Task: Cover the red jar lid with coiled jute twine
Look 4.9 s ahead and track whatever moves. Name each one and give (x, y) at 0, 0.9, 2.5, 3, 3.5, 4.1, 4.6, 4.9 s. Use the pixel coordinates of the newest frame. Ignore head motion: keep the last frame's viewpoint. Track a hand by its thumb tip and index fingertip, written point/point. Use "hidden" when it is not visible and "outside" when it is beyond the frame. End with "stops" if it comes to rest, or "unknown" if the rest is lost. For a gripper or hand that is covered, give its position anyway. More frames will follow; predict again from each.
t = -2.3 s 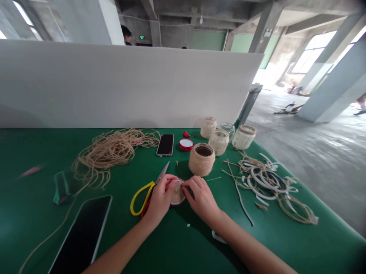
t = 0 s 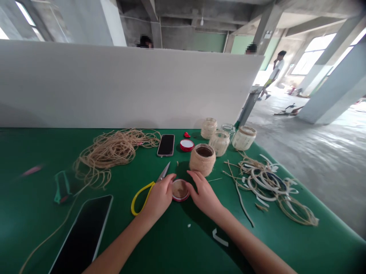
long strand of jute twine: (74, 202) (74, 202) (204, 226) (219, 186) (249, 179) (244, 208) (226, 207) (225, 206)
left hand: (172, 181)/(178, 176) (167, 174)/(169, 169) unknown
right hand: (188, 183)/(185, 172) (176, 209)/(171, 186) (185, 181)/(181, 178) (240, 174)/(234, 180) (300, 165)/(291, 157) (197, 235)/(184, 210) (185, 221)/(181, 239) (177, 242)/(158, 235)

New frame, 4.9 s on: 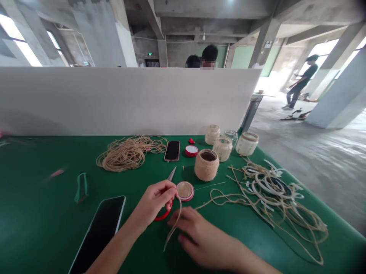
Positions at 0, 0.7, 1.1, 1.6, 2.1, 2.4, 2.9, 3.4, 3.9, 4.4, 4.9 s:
red jar lid with coiled twine: (185, 191) (183, 186) (184, 187) (183, 187) (184, 188) (184, 188) (185, 187) (185, 187) (184, 189) (188, 186) (187, 183)
left hand: (176, 190)/(177, 197) (180, 187)/(181, 192) (178, 187)/(181, 189) (184, 196)/(187, 192) (184, 196)/(184, 198) (183, 197)/(182, 201) (185, 199)/(187, 198) (182, 199)/(191, 195) (182, 201)/(190, 197) (182, 197)/(184, 192) (180, 188)/(178, 180)
right hand: (185, 235)/(169, 228) (193, 186)/(190, 187) (186, 185)/(188, 186) (188, 186)/(189, 187) (188, 186)/(189, 188) (187, 188)/(189, 188) (189, 190)/(189, 188) (190, 189)/(189, 187) (188, 190)/(187, 188) (192, 186)/(189, 184) (193, 183)/(190, 177)

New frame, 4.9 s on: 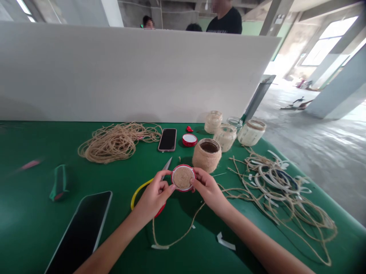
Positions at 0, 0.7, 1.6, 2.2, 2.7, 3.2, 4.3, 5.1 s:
red jar lid with coiled twine: (183, 178) (179, 190) (174, 197) (179, 208) (177, 201) (180, 199) (181, 197) (178, 195)
left hand: (175, 184)/(172, 174) (173, 182)/(173, 176) (172, 185)/(172, 183) (178, 191)/(183, 186) (175, 187)/(179, 185) (175, 184)/(179, 186) (175, 187)/(175, 188) (174, 185)/(173, 188)
right hand: (190, 179)/(186, 172) (185, 189)/(181, 171) (182, 193)/(173, 184) (183, 194)/(182, 187) (183, 189)/(180, 184) (184, 187)/(178, 190) (185, 184)/(183, 193) (186, 183)/(179, 184)

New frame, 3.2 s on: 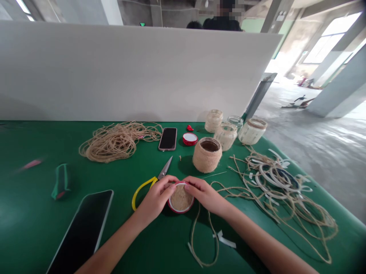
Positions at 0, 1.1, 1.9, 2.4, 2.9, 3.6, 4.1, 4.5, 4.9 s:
red jar lid with coiled twine: (181, 197) (181, 196) (179, 194) (178, 191) (176, 190) (179, 187) (179, 196) (178, 193) (178, 188)
left hand: (176, 183)/(180, 185) (175, 185)/(176, 187) (175, 183)/(173, 187) (173, 182)/(171, 185) (173, 181)/(171, 184) (175, 182)/(173, 182) (177, 184)/(177, 185) (177, 182)/(176, 183) (172, 180)/(172, 181)
right hand: (185, 185)/(179, 189) (186, 183)/(184, 191) (186, 181)/(179, 182) (190, 181)/(184, 170) (188, 186)/(180, 180) (190, 184)/(182, 177) (188, 191)/(176, 184) (188, 188)/(181, 184) (189, 186)/(184, 177)

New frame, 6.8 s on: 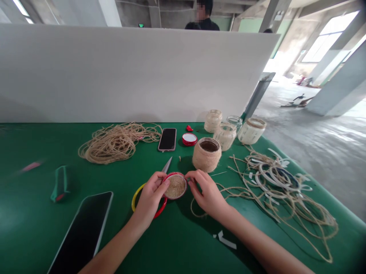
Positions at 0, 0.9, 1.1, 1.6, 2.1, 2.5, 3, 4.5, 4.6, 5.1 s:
red jar lid with coiled twine: (174, 186) (178, 189) (179, 195) (178, 194) (174, 188) (174, 185) (179, 190) (166, 183) stops
left hand: (170, 179)/(170, 179) (174, 182)/(175, 183) (178, 183)/(181, 184) (174, 181)/(176, 186) (169, 177)/(171, 180) (167, 177)/(170, 179) (174, 184)/(176, 186) (158, 174)/(159, 181) stops
right hand: (192, 183)/(185, 180) (190, 186)/(183, 181) (189, 190)/(181, 185) (188, 187)/(181, 183) (189, 187)/(181, 177) (188, 185)/(184, 176) (190, 182)/(188, 182) (198, 173)/(197, 175) (199, 172)/(196, 174) (181, 200)/(178, 193)

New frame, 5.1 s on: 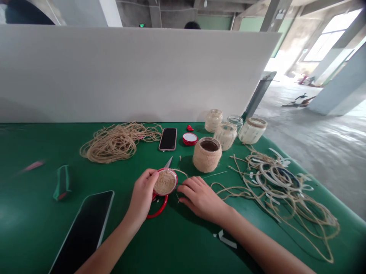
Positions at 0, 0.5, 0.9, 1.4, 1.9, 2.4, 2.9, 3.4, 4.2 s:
red jar lid with coiled twine: (165, 182) (165, 183) (166, 184) (166, 184) (167, 184) (167, 185) (168, 185) (167, 185) (175, 195)
left hand: (159, 173)/(160, 179) (158, 173)/(160, 180) (159, 174)/(160, 182) (160, 174)/(160, 182) (160, 175)/(161, 182) (161, 174)/(161, 182) (162, 175)/(162, 183) (161, 175)/(162, 183) (174, 182)/(173, 189)
right hand: (181, 199)/(178, 193) (185, 199)/(181, 197) (187, 208)/(181, 196) (186, 196)/(184, 196) (187, 192)/(185, 191) (188, 189)/(185, 190) (186, 189)/(189, 188) (196, 185)/(191, 186) (188, 187)/(182, 185)

